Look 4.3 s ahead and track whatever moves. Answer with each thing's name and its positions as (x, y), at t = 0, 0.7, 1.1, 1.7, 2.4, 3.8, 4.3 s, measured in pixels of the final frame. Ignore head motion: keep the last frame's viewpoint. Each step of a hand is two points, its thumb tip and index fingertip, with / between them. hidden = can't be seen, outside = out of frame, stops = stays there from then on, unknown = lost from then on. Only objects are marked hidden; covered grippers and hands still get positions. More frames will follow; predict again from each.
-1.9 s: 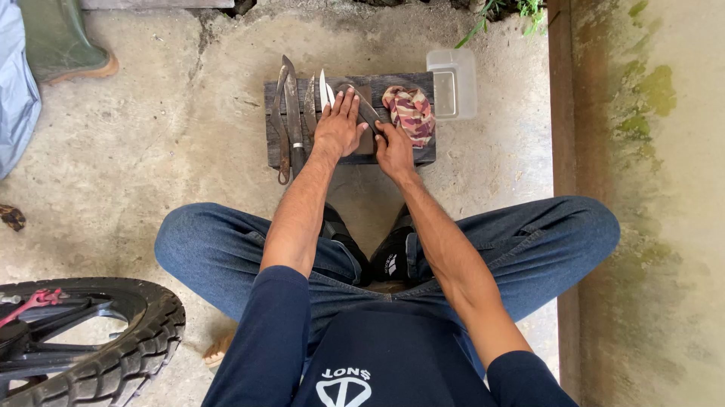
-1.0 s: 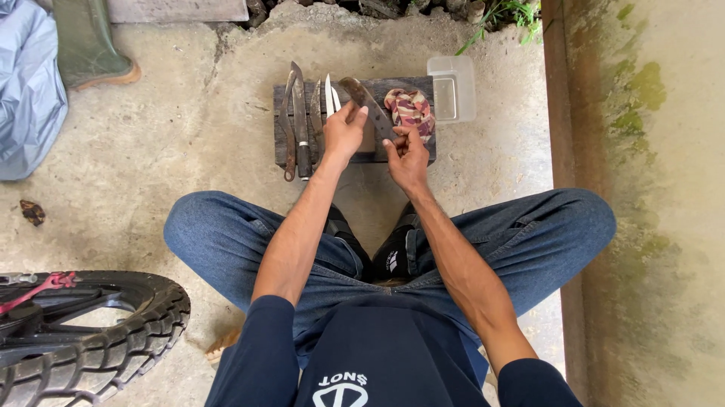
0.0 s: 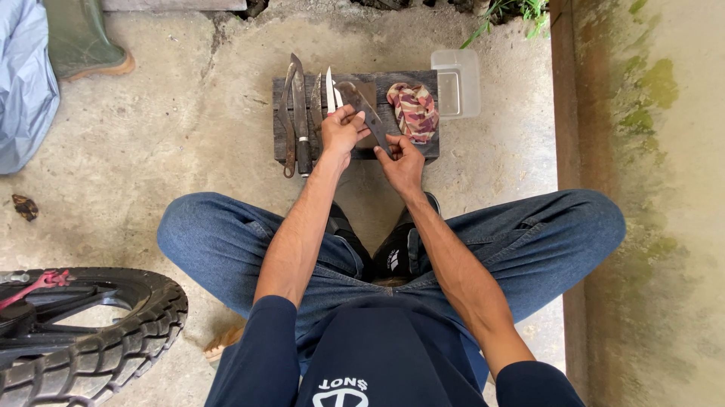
red and cream patterned cloth: (413, 111) (413, 111) (413, 111) (413, 111) (416, 110) (372, 82) (375, 73)
left hand: (360, 113)/(358, 107) (367, 112)/(363, 106) (374, 117)/(372, 107) (377, 134)/(378, 123) (373, 132)/(375, 119) (374, 136)/(374, 113) (375, 138)/(378, 117)
right hand: (379, 147)/(386, 137) (383, 144)/(378, 147) (384, 146)/(378, 148) (396, 131)/(388, 142) (414, 133)/(420, 122) (373, 101)/(376, 85) (381, 88)/(381, 71)

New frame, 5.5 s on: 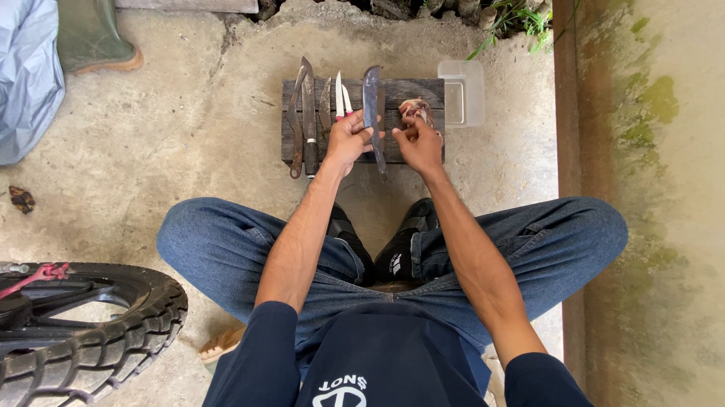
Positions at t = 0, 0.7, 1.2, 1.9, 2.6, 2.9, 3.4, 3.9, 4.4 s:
red and cream patterned cloth: (416, 113) (421, 122) (421, 122) (421, 122) (421, 122) (417, 125) (395, 133) (375, 110) (370, 83)
left hand: (374, 131)/(373, 109) (368, 123)/(367, 100) (363, 108)/(366, 99) (362, 116)/(354, 97) (369, 124)/(361, 101) (370, 125)/(363, 103) (375, 132)/(366, 98) (377, 140)/(379, 109) (377, 139)/(374, 110)
right hand: (394, 131)/(402, 120) (378, 150)/(372, 141) (380, 148)/(374, 140) (372, 155)/(366, 143) (393, 136)/(395, 126) (415, 146)/(422, 116) (391, 137)/(394, 120) (377, 113)/(378, 99) (378, 88)/(373, 73)

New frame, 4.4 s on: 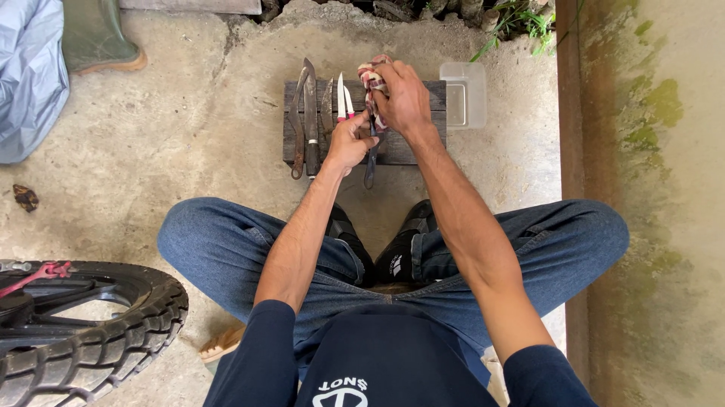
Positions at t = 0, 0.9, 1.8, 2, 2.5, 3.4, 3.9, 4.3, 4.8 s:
dark curved broad-bladed knife: (372, 121) (372, 115) (371, 103) (370, 106) (369, 107) (414, 106) (451, 114) stops
red and cream patterned cloth: (373, 84) (412, 134) (419, 130) (419, 130) (419, 130) (419, 130) (419, 130) (421, 128) (423, 125)
left hand: (380, 139)/(377, 110) (376, 135)/(368, 107) (376, 117)/(368, 95) (367, 103)/(360, 89) (357, 94)/(351, 86) (390, 98)/(387, 86) (422, 155)/(433, 133) (419, 150)/(427, 148) (421, 146)/(424, 146)
right hand: (381, 89)/(376, 74) (410, 145)/(423, 129) (375, 147)/(371, 144) (376, 148)/(372, 145) (378, 147)/(375, 140) (414, 139)/(413, 135) (447, 144)/(442, 139) stops

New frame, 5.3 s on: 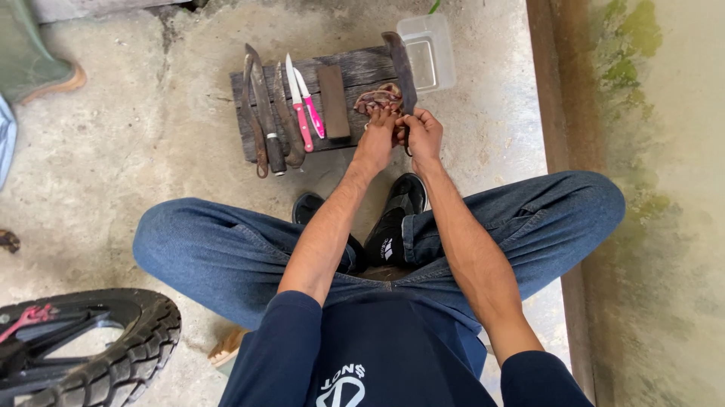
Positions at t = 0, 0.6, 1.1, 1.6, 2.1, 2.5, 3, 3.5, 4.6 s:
dark curved broad-bladed knife: (406, 83) (347, 100) (336, 101) (339, 93) (349, 85) (344, 90) (342, 92) (351, 93) (438, 88)
left hand: (388, 135)/(397, 116) (337, 102)/(334, 98) (325, 98)/(323, 98) (327, 87)/(323, 85) (333, 85)/(327, 75) (341, 91)/(335, 80) (338, 95)/(334, 85) (347, 94)/(344, 85) (409, 140)/(413, 110)
right hand: (406, 118)/(402, 115) (360, 132)/(356, 130) (346, 135)/(348, 128) (351, 124)/(357, 112) (363, 118)/(358, 118) (360, 122)/(356, 121) (359, 124)/(355, 123) (367, 124)/(361, 124) (436, 116)/(430, 110)

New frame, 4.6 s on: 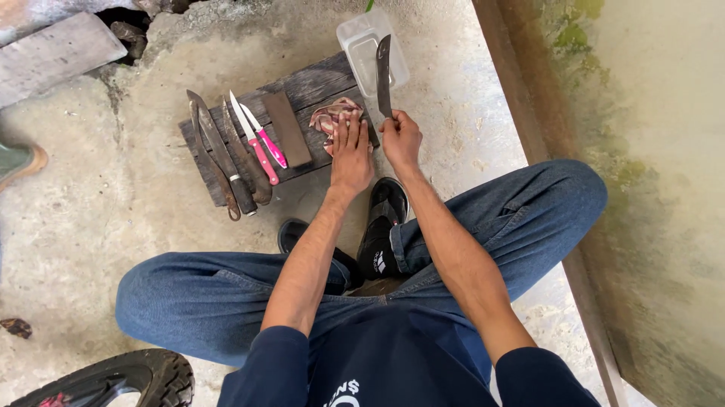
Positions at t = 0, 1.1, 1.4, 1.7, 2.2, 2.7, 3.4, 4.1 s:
dark curved broad-bladed knife: (384, 92) (375, 70) (374, 69) (374, 68) (374, 69) (380, 72) (341, 94) (297, 126)
left hand: (369, 150)/(365, 120) (369, 130)/(355, 101) (368, 129)/(354, 103) (367, 128)/(354, 101) (369, 130)/(355, 102) (373, 134)/(355, 102) (350, 138)/(330, 104) (292, 157)/(267, 131)
right hand: (390, 120)/(382, 116) (382, 85)/(384, 86) (379, 91)/(384, 86) (380, 92)/(385, 85) (384, 94)/(388, 86) (391, 96)/(393, 96) (360, 118)/(360, 115) (321, 146)/(323, 140)

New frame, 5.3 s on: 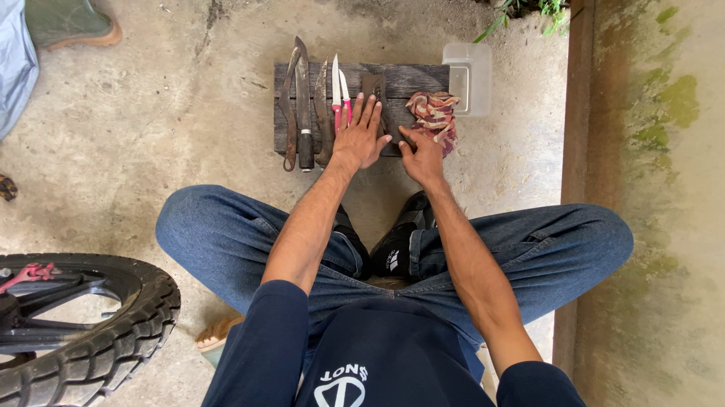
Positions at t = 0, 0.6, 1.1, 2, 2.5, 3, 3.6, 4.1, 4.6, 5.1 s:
dark curved broad-bladed knife: (387, 122) (385, 109) (383, 94) (387, 106) (392, 126) (392, 124) (387, 104) (384, 91) (385, 94) (391, 109)
left hand: (391, 137)/(379, 105) (391, 129)/(377, 90) (389, 132)/(372, 73) (391, 126)/(377, 89) (396, 140)/(382, 105) (396, 135)/(381, 104) (388, 118)/(376, 86) (372, 105)/(372, 71) (376, 112)/(373, 77) (382, 126)/(380, 92)
right hand: (400, 142)/(398, 126) (398, 133)/(396, 119) (396, 115)/(392, 100) (396, 128)/(394, 114) (402, 143)/(400, 130) (403, 143)/(400, 129) (399, 126)/(397, 113) (396, 112)/(393, 98) (395, 118)/(392, 104) (403, 130)/(400, 117)

